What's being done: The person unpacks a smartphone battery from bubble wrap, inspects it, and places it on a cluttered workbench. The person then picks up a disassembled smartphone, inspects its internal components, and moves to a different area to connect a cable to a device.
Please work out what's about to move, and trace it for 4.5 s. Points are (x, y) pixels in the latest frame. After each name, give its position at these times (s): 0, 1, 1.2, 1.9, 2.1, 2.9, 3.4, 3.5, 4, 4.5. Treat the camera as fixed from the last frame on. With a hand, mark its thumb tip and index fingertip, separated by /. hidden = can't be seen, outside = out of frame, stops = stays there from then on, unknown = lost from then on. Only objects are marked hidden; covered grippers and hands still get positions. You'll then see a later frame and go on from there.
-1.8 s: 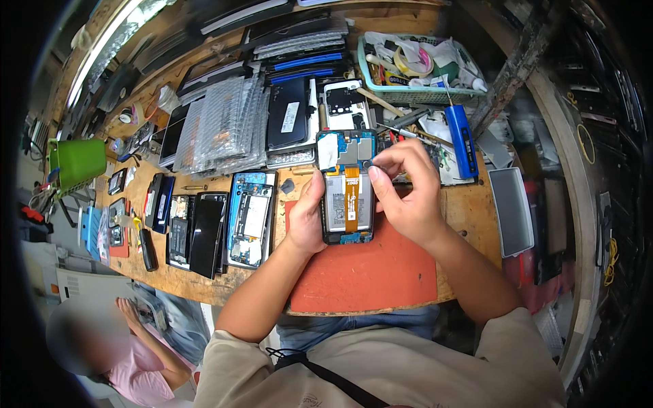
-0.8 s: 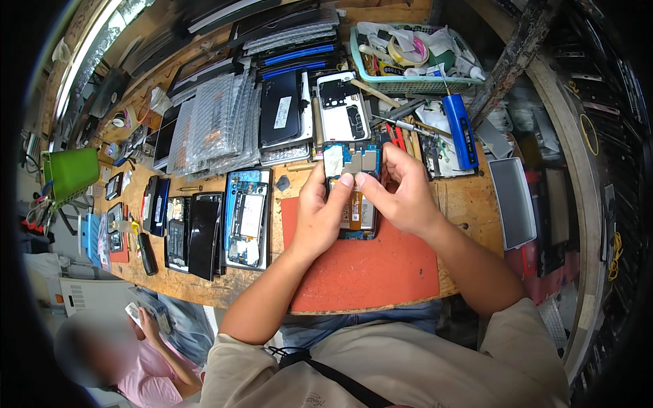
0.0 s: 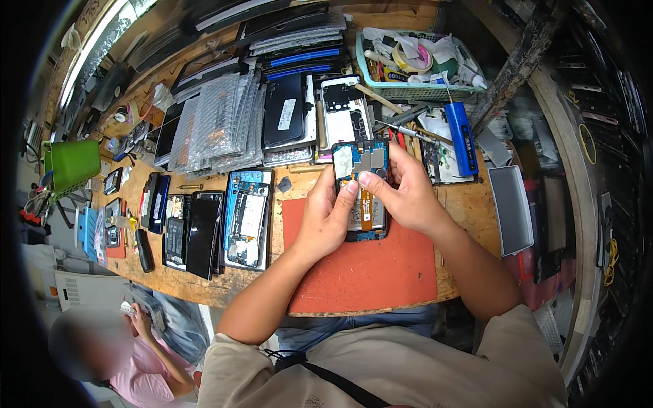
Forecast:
disassembled smartphone with orange ribbon cable: (361, 191) (323, 138) (327, 138) (333, 145) (327, 137) (321, 159) (321, 149) (322, 150) (329, 152) (334, 140)
left hand: (356, 181)/(358, 165) (340, 173)/(334, 151) (349, 179)/(342, 155) (335, 177)/(341, 159) (305, 170)/(345, 148) (270, 216)/(364, 164) (294, 190)/(334, 149) (296, 182)/(333, 149) (324, 185)/(333, 143) (292, 158)/(343, 148)
right hand: (361, 178)/(360, 157) (367, 172)/(353, 168) (370, 175)/(359, 175) (371, 175)/(358, 182) (375, 173)/(361, 181) (371, 183)/(368, 203) (357, 191)/(359, 184) (358, 191)/(357, 180) (365, 192)/(362, 182) (363, 182)/(365, 164)

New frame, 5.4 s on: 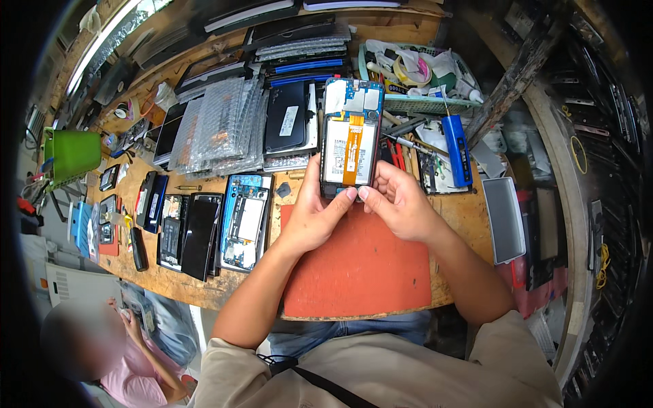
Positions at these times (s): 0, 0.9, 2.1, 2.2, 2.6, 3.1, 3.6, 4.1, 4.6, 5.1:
disassembled smartphone with orange ribbon cable: (351, 139) (347, 146) (359, 136) (356, 134) (320, 148) (297, 207) (327, 223) (315, 246) (239, 264) (204, 342)
left hand: (355, 190)/(341, 156) (359, 195)/(339, 158) (363, 179)/(345, 144) (365, 171)/(359, 148) (286, 258)/(278, 225) (298, 347)/(290, 333) (282, 341)/(283, 328) (234, 364)/(233, 360) (164, 337)/(166, 333) (219, 385)/(223, 383)
right hand: (362, 191)/(353, 181) (362, 197)/(355, 186) (372, 187)/(365, 165) (372, 184)/(366, 160) (346, 190)/(334, 170) (330, 228)/(318, 211) (349, 254)/(346, 243) (339, 283)/(341, 266) (269, 279)/(269, 264) (228, 332)/(222, 325)

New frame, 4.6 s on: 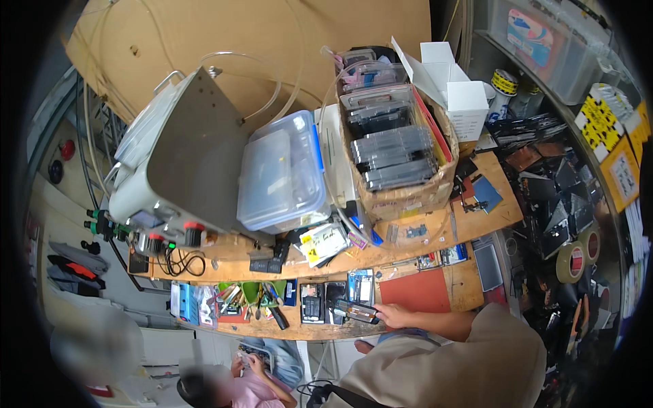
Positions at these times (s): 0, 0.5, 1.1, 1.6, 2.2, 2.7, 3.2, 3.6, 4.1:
disassembled smartphone with orange ribbon cable: (357, 311) (337, 356) outside outside outside outside hidden hidden hidden
left hand: (294, 365)/(292, 363) (330, 389)/(330, 389) outside outside outside outside unknown
right hand: (375, 315)/(372, 309) (354, 346)/(347, 344) outside outside outside outside unknown

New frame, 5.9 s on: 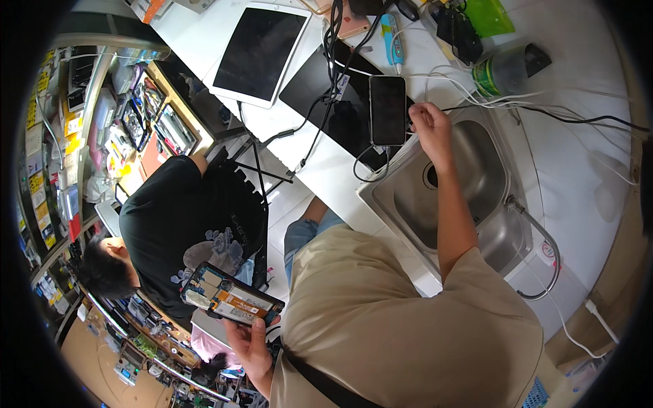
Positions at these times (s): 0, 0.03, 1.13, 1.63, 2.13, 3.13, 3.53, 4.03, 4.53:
disassembled smartphone with orange ribbon cable: (233, 298) (233, 296) (235, 277) (238, 277) (238, 277) (234, 269) (206, 272) (183, 298) (201, 299)
black smartphone: (388, 110) (388, 110) (386, 111) (386, 111) (386, 111) (386, 110) (388, 110) (430, 72) (473, 39)
left hand: (257, 317)/(236, 297) (257, 317)/(236, 297) (256, 302)/(237, 278) (260, 303)/(240, 279) (259, 303)/(244, 282) (255, 295)/(242, 274) (228, 299)/(210, 275) (204, 316)/(186, 294) (217, 316)/(203, 297)
right hand: (412, 109)/(413, 114) (408, 110)/(411, 112) (409, 98)/(405, 107) (408, 100)/(404, 106) (411, 114)/(403, 109) (393, 134)/(404, 114) (384, 121)/(409, 105) (406, 84)/(447, 69) (326, 115)/(324, 100)

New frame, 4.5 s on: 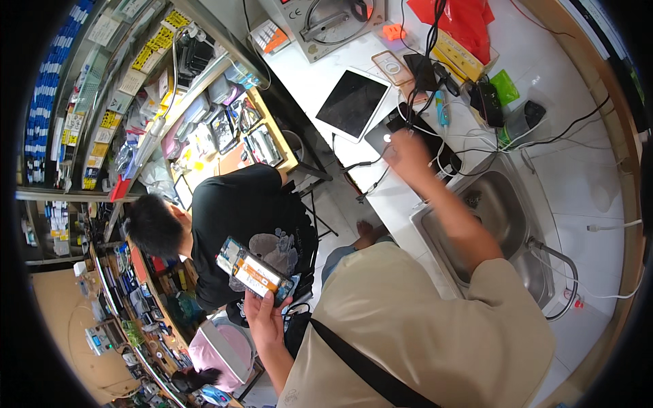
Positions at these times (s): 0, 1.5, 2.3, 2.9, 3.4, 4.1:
disassembled smartphone with orange ribbon cable: (256, 273) (258, 218) (254, 227) (261, 221) (266, 239) (317, 205)
black charging cable: (372, 186) (326, 236) (316, 260) (335, 237) (351, 215) (370, 271)
left hand: (268, 292)/(258, 274) (287, 239)/(277, 215) (294, 247)/(277, 228) (305, 240)/(279, 215) (316, 253)/(292, 230) (295, 230)/(297, 213)
right hand: (393, 156)/(393, 146) (329, 240)/(331, 245) (313, 263)/(336, 269) (337, 251)/(318, 225) (354, 216)/(338, 198) (361, 237)/(356, 229)

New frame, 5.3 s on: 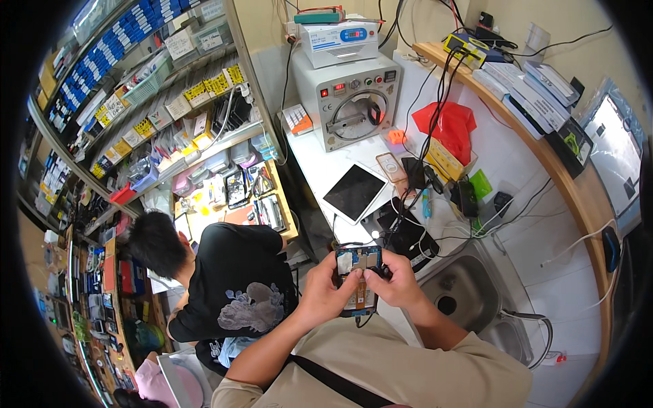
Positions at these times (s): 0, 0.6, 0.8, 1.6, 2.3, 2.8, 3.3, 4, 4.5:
disassembled smartphone with orange ribbon cable: (358, 279) (359, 276) (360, 276) (365, 224) (354, 233) (357, 234) (385, 249) (380, 257) (378, 251)
black charging cable: (362, 321) (365, 318) (366, 318) (379, 287) (369, 291) (370, 292) (388, 292) (380, 299) (376, 292)
left hand: (358, 273)/(354, 259) (361, 268)/(357, 258) (362, 267)/(359, 257) (371, 259)/(367, 231) (361, 269)/(354, 237) (364, 267)/(357, 238) (319, 220)/(313, 203) (318, 108)/(317, 82) (319, 110)/(318, 81)
right hand: (364, 274)/(361, 265) (366, 271)/(364, 263) (368, 271)/(367, 263) (385, 259)/(382, 253) (372, 271)/(364, 260) (372, 272)/(367, 259) (389, 270)/(388, 266) (383, 277)/(385, 274) (379, 272)/(383, 269)

